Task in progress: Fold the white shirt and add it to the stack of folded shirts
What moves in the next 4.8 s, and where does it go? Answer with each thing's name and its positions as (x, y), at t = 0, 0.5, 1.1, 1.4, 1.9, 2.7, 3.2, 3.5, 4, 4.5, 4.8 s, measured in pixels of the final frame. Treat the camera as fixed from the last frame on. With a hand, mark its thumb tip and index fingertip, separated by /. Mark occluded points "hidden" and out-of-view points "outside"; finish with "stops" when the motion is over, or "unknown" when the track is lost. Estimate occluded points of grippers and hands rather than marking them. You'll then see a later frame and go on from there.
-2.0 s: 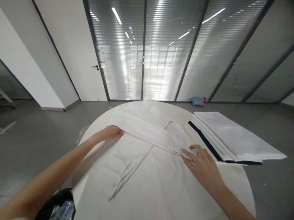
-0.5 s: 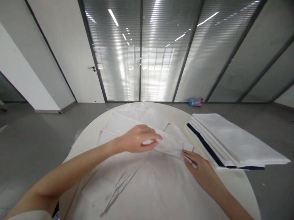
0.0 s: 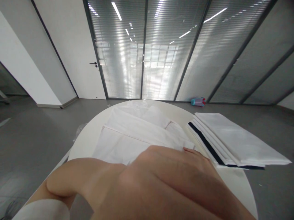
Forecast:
white shirt: (140, 144) (152, 157) (149, 147) (150, 147) (149, 147) (150, 152) (150, 152) (150, 148) stops
right hand: (188, 156)/(181, 150) (187, 156)/(182, 151) (187, 143)/(182, 138) (190, 143)/(183, 138) (190, 143)/(183, 140) (192, 144)/(184, 141) (191, 144)/(183, 141) (191, 145)/(183, 141) (195, 140)/(187, 136) (192, 143)/(185, 141) (190, 145)/(182, 143)

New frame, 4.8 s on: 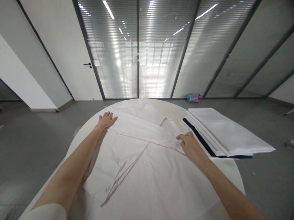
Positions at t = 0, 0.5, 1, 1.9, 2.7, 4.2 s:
white shirt: (145, 145) (145, 146) (145, 147) (145, 146) (143, 150) (139, 150)
left hand: (117, 118)/(113, 114) (145, 129)/(146, 122) (150, 143)/(151, 127) (153, 162)/(158, 143) (149, 163)/(155, 148) (129, 107)/(131, 108)
right hand: (184, 140)/(177, 139) (170, 135)/(169, 131) (153, 141)/(155, 130) (159, 145)/(162, 133) (157, 148)/(157, 145) (148, 108)/(147, 107)

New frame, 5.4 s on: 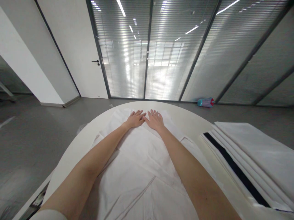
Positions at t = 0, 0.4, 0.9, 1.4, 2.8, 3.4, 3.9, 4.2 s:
white shirt: (144, 167) (144, 166) (144, 167) (144, 167) (149, 193) (148, 173) (147, 181) (130, 198)
left hand: (145, 119)/(145, 113) (140, 116)/(139, 110) (155, 126)/(157, 119) (150, 117)/(151, 112) outside outside outside unknown
right hand: (145, 116)/(148, 111) (152, 115)/(153, 110) (160, 115)/(158, 114) (161, 112)/(161, 108) unknown

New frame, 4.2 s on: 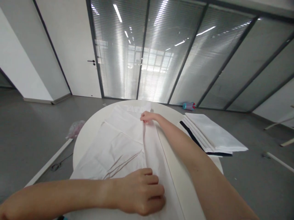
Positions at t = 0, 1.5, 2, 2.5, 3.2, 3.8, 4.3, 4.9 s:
white shirt: (134, 150) (128, 152) (127, 146) (127, 144) (123, 142) (127, 145) (129, 146) (139, 145)
right hand: (141, 121)/(143, 121) (138, 108)/(140, 109) (136, 109)/(140, 106) (136, 108)/(140, 106) (131, 109)/(132, 106) (74, 197)/(63, 202) (67, 198)/(70, 198) (129, 198)/(138, 202)

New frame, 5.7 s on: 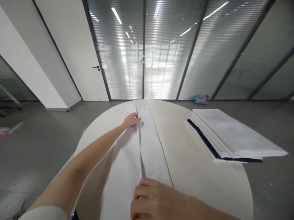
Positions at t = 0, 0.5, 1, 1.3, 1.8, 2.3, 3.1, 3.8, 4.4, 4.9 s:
left hand: (138, 120)/(137, 119) (136, 114)/(135, 112) (140, 118)/(138, 114) (143, 124)/(142, 126) (142, 124)/(144, 123) (135, 119)/(139, 119) (139, 118)/(139, 122) (140, 114)/(141, 111) (142, 113)/(140, 117) (148, 112)/(148, 111)
right hand: outside outside/(134, 217) outside outside (147, 200)/(140, 197) (147, 205)/(137, 197) (149, 214)/(145, 211) (147, 215)/(157, 211) unknown

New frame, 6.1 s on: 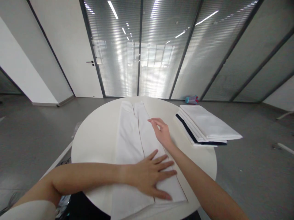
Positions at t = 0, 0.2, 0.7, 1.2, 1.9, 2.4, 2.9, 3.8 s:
white shirt: (139, 139) (138, 141) (139, 139) (137, 129) (137, 132) (136, 134) (134, 123) (135, 121)
left hand: (170, 196)/(178, 169) (169, 219)/(180, 192) (155, 219)/(173, 206) (131, 171)/(147, 167) (110, 151)/(118, 146) (114, 159)/(125, 145) (119, 135)/(121, 138) (120, 129)/(119, 123)
right hand: (152, 121)/(147, 122) (148, 130)/(144, 130) (155, 155)/(149, 146) (159, 146)/(152, 144) (163, 156)/(155, 152) (157, 150)/(148, 147) (153, 132)/(150, 136) (155, 132)/(152, 127)

